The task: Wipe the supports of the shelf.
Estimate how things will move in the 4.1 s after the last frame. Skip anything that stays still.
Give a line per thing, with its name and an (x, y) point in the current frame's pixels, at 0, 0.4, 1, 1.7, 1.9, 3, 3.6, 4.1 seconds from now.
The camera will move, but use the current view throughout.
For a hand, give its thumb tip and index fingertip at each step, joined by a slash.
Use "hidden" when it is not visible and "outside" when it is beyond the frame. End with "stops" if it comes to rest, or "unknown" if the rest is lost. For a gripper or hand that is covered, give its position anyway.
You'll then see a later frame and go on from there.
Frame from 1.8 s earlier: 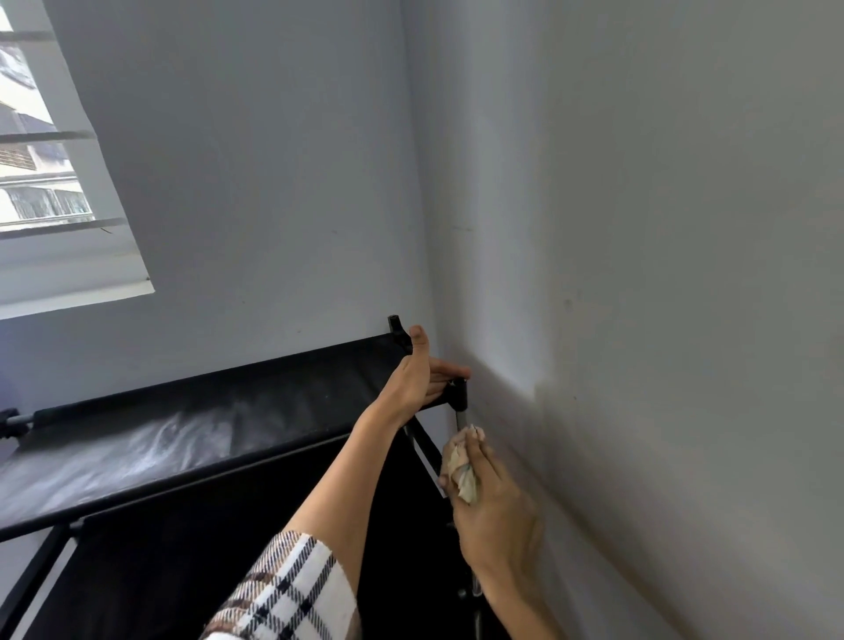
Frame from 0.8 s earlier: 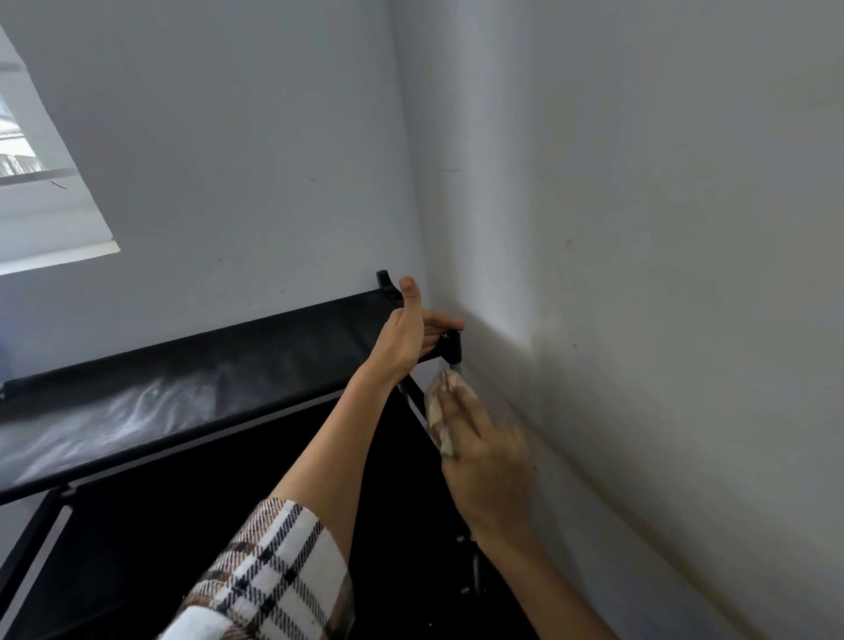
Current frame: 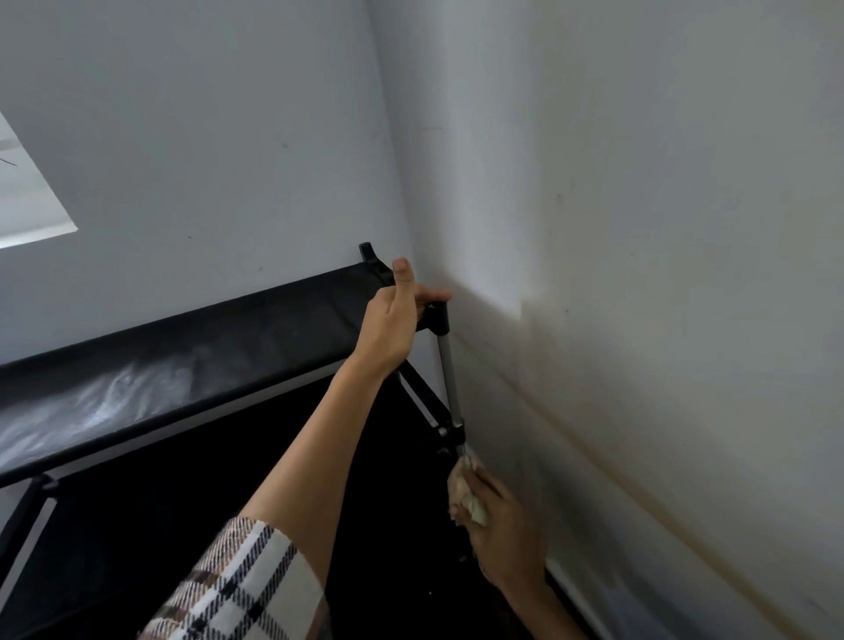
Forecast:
beige and pale green cloth: (467, 491) (456, 481) (473, 500) (473, 521) (458, 499) (483, 563) (494, 543) (494, 533)
left hand: (394, 259)/(450, 292) (424, 379)/(437, 395) (461, 411)/(466, 412) (456, 413)/(460, 423) (455, 412)/(454, 424) (459, 486)/(459, 471) (465, 482)/(477, 487) (464, 483)/(475, 485)
right hand: (450, 508)/(458, 457) (445, 472)/(451, 438) (458, 484)/(473, 455) (457, 517)/(472, 497) (454, 501)/(443, 481) (469, 545)/(500, 525) (485, 511)/(486, 499) (473, 493)/(479, 490)

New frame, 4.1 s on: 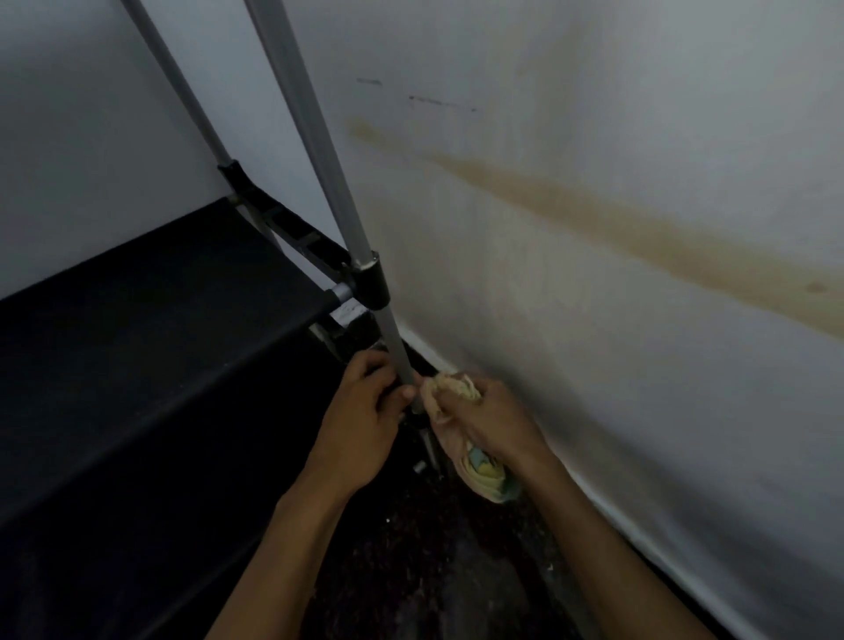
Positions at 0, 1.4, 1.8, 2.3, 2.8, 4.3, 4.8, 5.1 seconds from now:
beige and pale green cloth: (466, 438) (459, 466) (471, 489) (466, 494) (466, 521) (460, 531) (458, 537) (464, 549)
right hand: (426, 390)/(434, 383) (445, 477)/(454, 440) (461, 489)/(456, 463) (457, 487)/(458, 474) (447, 470)/(461, 471) (441, 468)/(448, 471) (435, 472)/(442, 483) (443, 491)/(445, 494)

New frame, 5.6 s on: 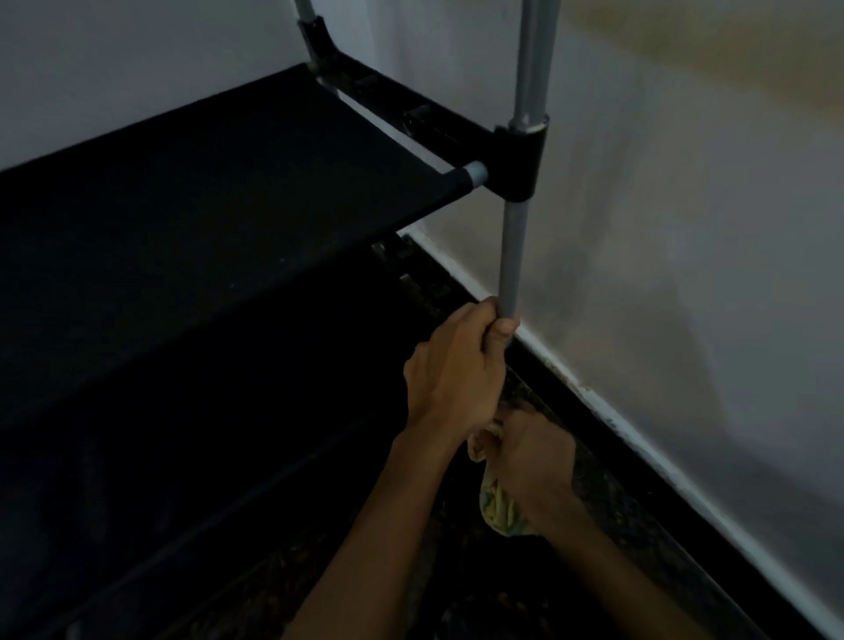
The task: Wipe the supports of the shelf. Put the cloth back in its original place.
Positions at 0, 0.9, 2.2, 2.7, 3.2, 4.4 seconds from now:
beige and pale green cloth: (498, 486) (571, 484) hidden hidden hidden outside
left hand: (505, 312)/(517, 315) (454, 374)/(466, 366) unknown
right hand: (483, 429)/(484, 435) (539, 424)/(529, 412) unknown

